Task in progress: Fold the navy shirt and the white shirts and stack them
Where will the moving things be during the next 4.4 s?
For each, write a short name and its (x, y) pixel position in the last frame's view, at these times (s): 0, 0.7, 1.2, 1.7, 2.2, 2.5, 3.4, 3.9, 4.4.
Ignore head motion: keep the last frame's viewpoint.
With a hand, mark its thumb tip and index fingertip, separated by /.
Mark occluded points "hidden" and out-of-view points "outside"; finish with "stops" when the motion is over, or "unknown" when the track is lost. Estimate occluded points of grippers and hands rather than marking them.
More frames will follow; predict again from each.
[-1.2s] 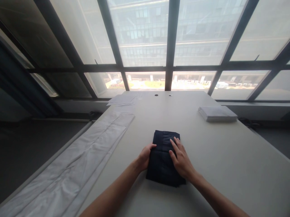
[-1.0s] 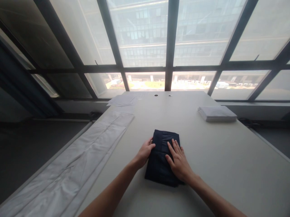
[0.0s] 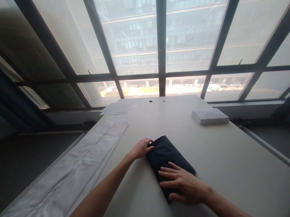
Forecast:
folded navy shirt: (169, 165) (173, 163) (171, 165) (171, 163) (180, 155) (201, 146) (213, 108) (209, 111) (212, 113)
left hand: (155, 147)/(155, 142) (168, 149)/(170, 141) (152, 150)/(150, 147) (157, 153)/(154, 152) (166, 149)/(162, 139) (185, 144)/(180, 133) (202, 108)/(200, 104) (199, 112)/(197, 109) (186, 123)/(186, 118)
right hand: (170, 200)/(159, 188) (172, 168)/(177, 154) (206, 175)/(199, 175) (191, 172)/(189, 170) (203, 161)/(198, 154) (223, 150)/(216, 142) (225, 107)/(225, 104) (221, 110)/(220, 108) (202, 119)/(200, 115)

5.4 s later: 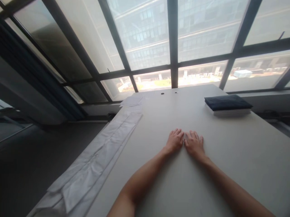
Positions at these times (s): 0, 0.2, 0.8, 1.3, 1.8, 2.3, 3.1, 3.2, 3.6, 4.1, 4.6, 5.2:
white long-sleeved shirt: (102, 152) (102, 152) (102, 152) (104, 153) (114, 152) (175, 151) (186, 148) (187, 147) (189, 142) (188, 142) (192, 145) (192, 148)
left hand: (183, 138)/(185, 133) (184, 138)/(185, 134) (173, 131)/(175, 125) (123, 142)/(122, 136) (128, 132)/(130, 133) (191, 134)/(191, 130) (179, 139)/(179, 132) (180, 139)/(180, 132) (181, 139)/(181, 133) (180, 139)/(179, 131) (180, 139)/(180, 131) (182, 140)/(182, 132)
right hand: (187, 140)/(186, 134) (187, 139)/(186, 134) (187, 140)/(186, 134) (187, 140)/(187, 134) (186, 140)/(187, 134) (197, 134)/(194, 129) (187, 139)/(187, 132) (188, 138)/(188, 132) (182, 137)/(184, 135) (184, 137)/(184, 137) (218, 130)/(214, 126) (204, 136)/(203, 129)

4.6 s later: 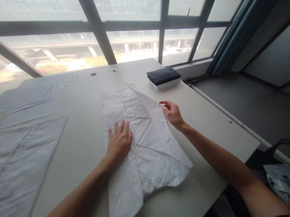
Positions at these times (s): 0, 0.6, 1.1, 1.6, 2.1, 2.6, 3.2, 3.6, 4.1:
white long-sleeved shirt: (138, 142) (141, 142) (141, 142) (141, 142) (131, 146) (132, 146) (134, 144) (135, 141) (134, 144)
left hand: (130, 132)/(128, 122) (132, 132)/(131, 122) (132, 132)/(130, 123) (127, 133)/(129, 125) (67, 160)/(74, 151) (109, 137)/(106, 128) (123, 129)/(125, 121) (132, 114)/(134, 111) outside
right hand: (161, 108)/(158, 104) (152, 117)/(150, 110) (147, 121)/(147, 112) (147, 121)/(147, 112) (147, 122)/(147, 113) (148, 122)/(147, 113) (147, 118)/(145, 115) (147, 118)/(145, 113) (149, 116)/(147, 110)

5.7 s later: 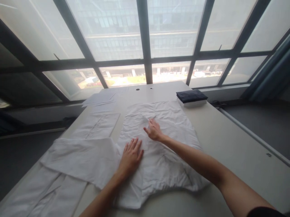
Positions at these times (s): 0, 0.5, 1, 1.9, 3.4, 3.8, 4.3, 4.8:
white long-sleeved shirt: (155, 145) (158, 144) (160, 143) (157, 134) (158, 131) (156, 129) (155, 129) (159, 129)
left hand: (141, 150)/(142, 141) (141, 149)/(142, 140) (131, 148)/(131, 139) (144, 147)/(144, 136) (164, 151)/(165, 139) (162, 152)/(166, 140) (162, 153)/(167, 141) (146, 143)/(151, 136)
right hand: (144, 126)/(147, 120) (231, 115)/(232, 115) (204, 135)/(206, 127) (175, 133)/(173, 125) (164, 147)/(160, 137) (172, 136)/(168, 128) (199, 122)/(202, 118) (162, 137)/(157, 132)

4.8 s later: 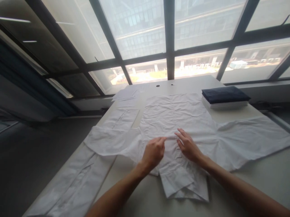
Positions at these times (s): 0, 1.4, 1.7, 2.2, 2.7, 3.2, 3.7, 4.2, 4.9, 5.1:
left hand: (162, 144)/(167, 137) (147, 131)/(151, 126) (172, 145)/(174, 136) (172, 147)/(174, 136) (173, 147)/(175, 136) (178, 151)/(183, 142) (161, 138)/(167, 137) (159, 139)/(161, 133) (179, 146)/(181, 134) (179, 146)/(181, 134)
right hand: (179, 140)/(175, 133) (177, 143)/(174, 134) (178, 142)/(173, 136) (222, 127)/(216, 122) (180, 142)/(179, 131) (193, 136)/(188, 131) (208, 132)/(195, 130) (206, 136)/(200, 129) (181, 143)/(179, 132) (180, 142)/(179, 132)

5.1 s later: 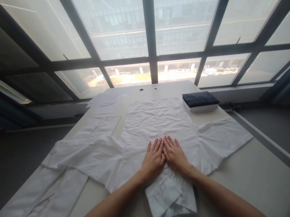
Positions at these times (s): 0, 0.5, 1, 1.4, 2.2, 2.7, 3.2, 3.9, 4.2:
left hand: (163, 154)/(165, 141) (163, 155)/(164, 142) (163, 155)/(164, 142) (163, 154)/(164, 141) (163, 155)/(162, 142) (163, 155)/(163, 141) (165, 154)/(163, 141) (157, 158)/(158, 145) (137, 159)/(137, 146)
right hand: (164, 150)/(162, 139) (170, 148)/(170, 137) (169, 153)/(167, 141) (168, 155)/(167, 142) unknown

